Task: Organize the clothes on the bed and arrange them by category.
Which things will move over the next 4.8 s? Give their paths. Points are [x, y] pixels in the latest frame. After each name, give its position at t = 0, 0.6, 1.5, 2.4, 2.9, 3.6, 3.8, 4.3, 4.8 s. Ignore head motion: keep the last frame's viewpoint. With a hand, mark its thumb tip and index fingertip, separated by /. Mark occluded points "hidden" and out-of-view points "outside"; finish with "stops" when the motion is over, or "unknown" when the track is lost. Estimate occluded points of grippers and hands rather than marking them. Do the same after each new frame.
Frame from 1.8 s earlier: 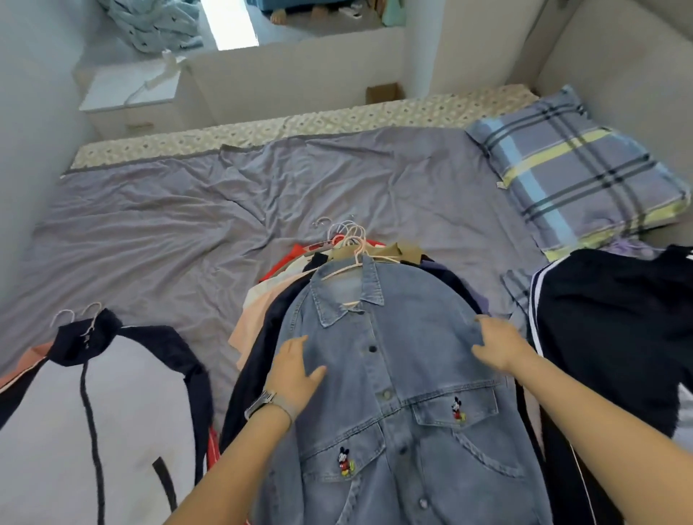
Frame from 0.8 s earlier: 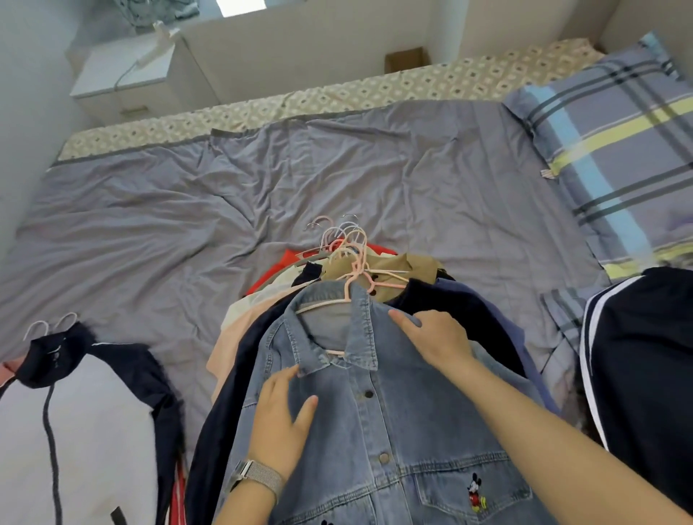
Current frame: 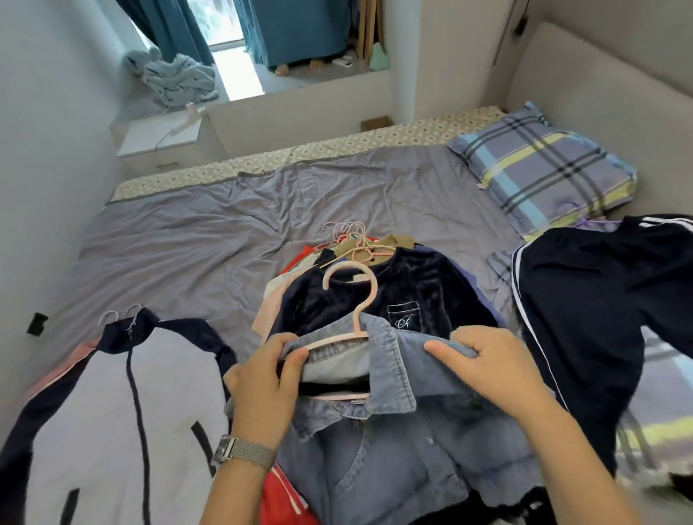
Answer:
blue denim jacket on hanger: [395, 428] outside outside outside outside [141, 448] [132, 432] stops
navy velvet top on hanger: [379, 298] [379, 298] [379, 298] [379, 298] [379, 298] [379, 298] [379, 298] [379, 298] [379, 341]

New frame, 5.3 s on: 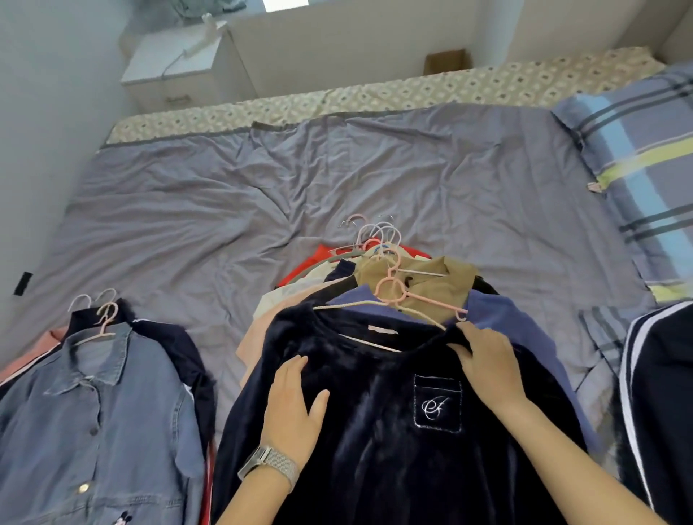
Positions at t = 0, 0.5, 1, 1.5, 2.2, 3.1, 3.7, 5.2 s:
navy velvet top on hanger: [390, 433] outside outside hidden outside outside [85, 508] [35, 481]
purple-blue T-shirt on pink hanger: [504, 319] [504, 319] [504, 319] [504, 319] [504, 319] [504, 319] [504, 319] [417, 444]
left hand: [326, 388]/[306, 353] outside unknown
right hand: [446, 347]/[450, 335] outside unknown

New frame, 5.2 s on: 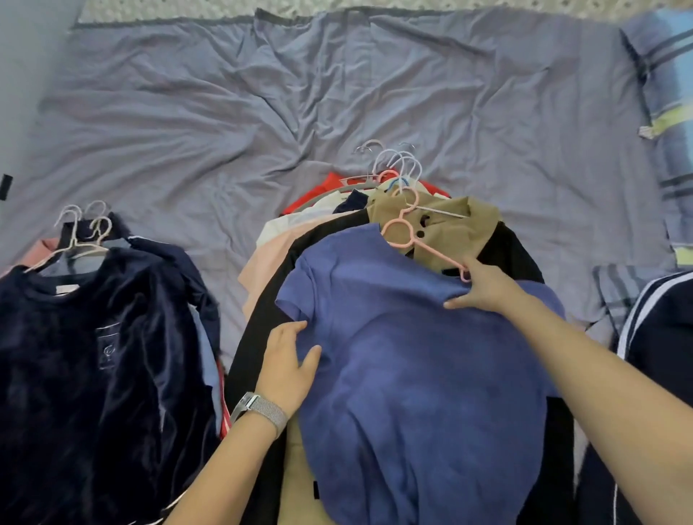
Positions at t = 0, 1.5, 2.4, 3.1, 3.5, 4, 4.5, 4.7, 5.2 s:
purple-blue T-shirt on pink hanger: [417, 379] [407, 446] outside hidden hidden hidden hidden hidden hidden
left hand: [317, 347]/[305, 321] [257, 357]/[266, 382] unknown
right hand: [443, 303]/[464, 283] [518, 344]/[546, 353] unknown

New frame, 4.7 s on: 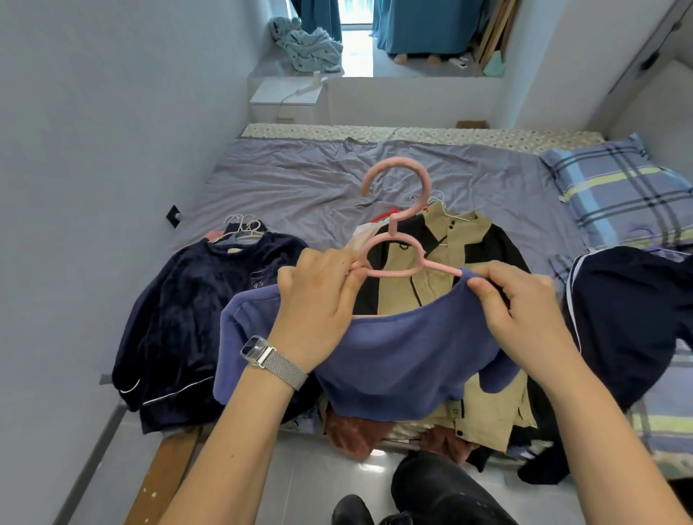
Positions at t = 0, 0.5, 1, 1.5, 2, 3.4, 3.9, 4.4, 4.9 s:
purple-blue T-shirt on pink hanger: [390, 357] [368, 341] [250, 374] [190, 384] [220, 312] [233, 301] stops
khaki and black jacket on hanger: [433, 281] [433, 281] [433, 281] [433, 281] [433, 281] [433, 281] [441, 335] [440, 320] [438, 319]
left hand: [360, 266]/[365, 275] [312, 234]/[313, 255] [33, 338]/[52, 337] [13, 309]/[28, 303] [92, 218]/[103, 217] [390, 255]/[384, 244] [405, 246]/[395, 237] [408, 241]/[401, 234] [386, 226]/[380, 204]
right hand: [474, 272]/[454, 279] [430, 256]/[427, 260] [270, 284]/[268, 299] [222, 276]/[224, 283] [227, 204]/[220, 201] [463, 274]/[464, 269] [473, 229]/[483, 216] [463, 216]/[478, 229] [439, 214]/[450, 226]

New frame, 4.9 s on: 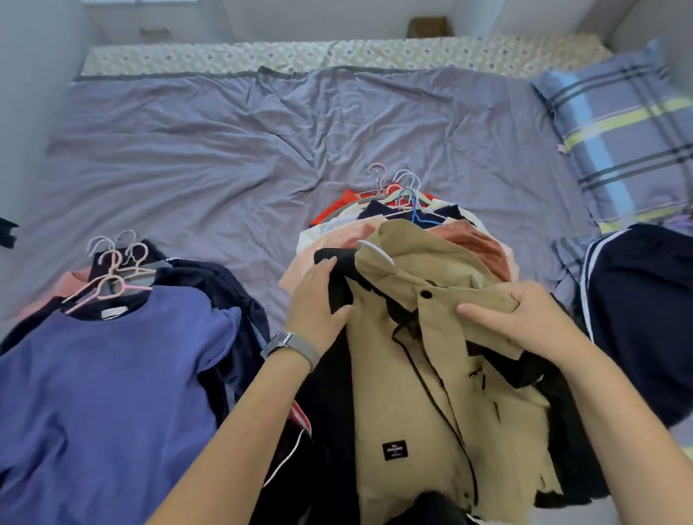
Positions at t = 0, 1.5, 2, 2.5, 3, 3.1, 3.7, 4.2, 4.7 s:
khaki and black jacket on hanger: [433, 373] outside outside outside outside outside [56, 416] [134, 391] [134, 391]

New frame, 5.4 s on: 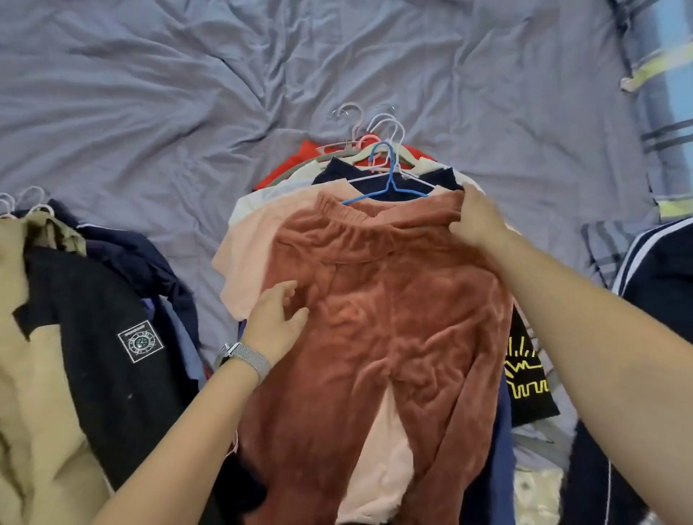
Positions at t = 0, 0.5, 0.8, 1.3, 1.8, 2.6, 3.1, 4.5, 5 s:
rust velvet pants on blue hanger: [379, 336] [372, 352] [377, 379] [369, 451] outside outside outside [674, 342] [674, 342]
left hand: [304, 309]/[296, 281] [302, 311]/[294, 284] [311, 311]/[306, 258] outside unknown
right hand: [454, 227]/[466, 187] [414, 259]/[429, 250] [444, 325]/[458, 327] outside/[573, 475] unknown

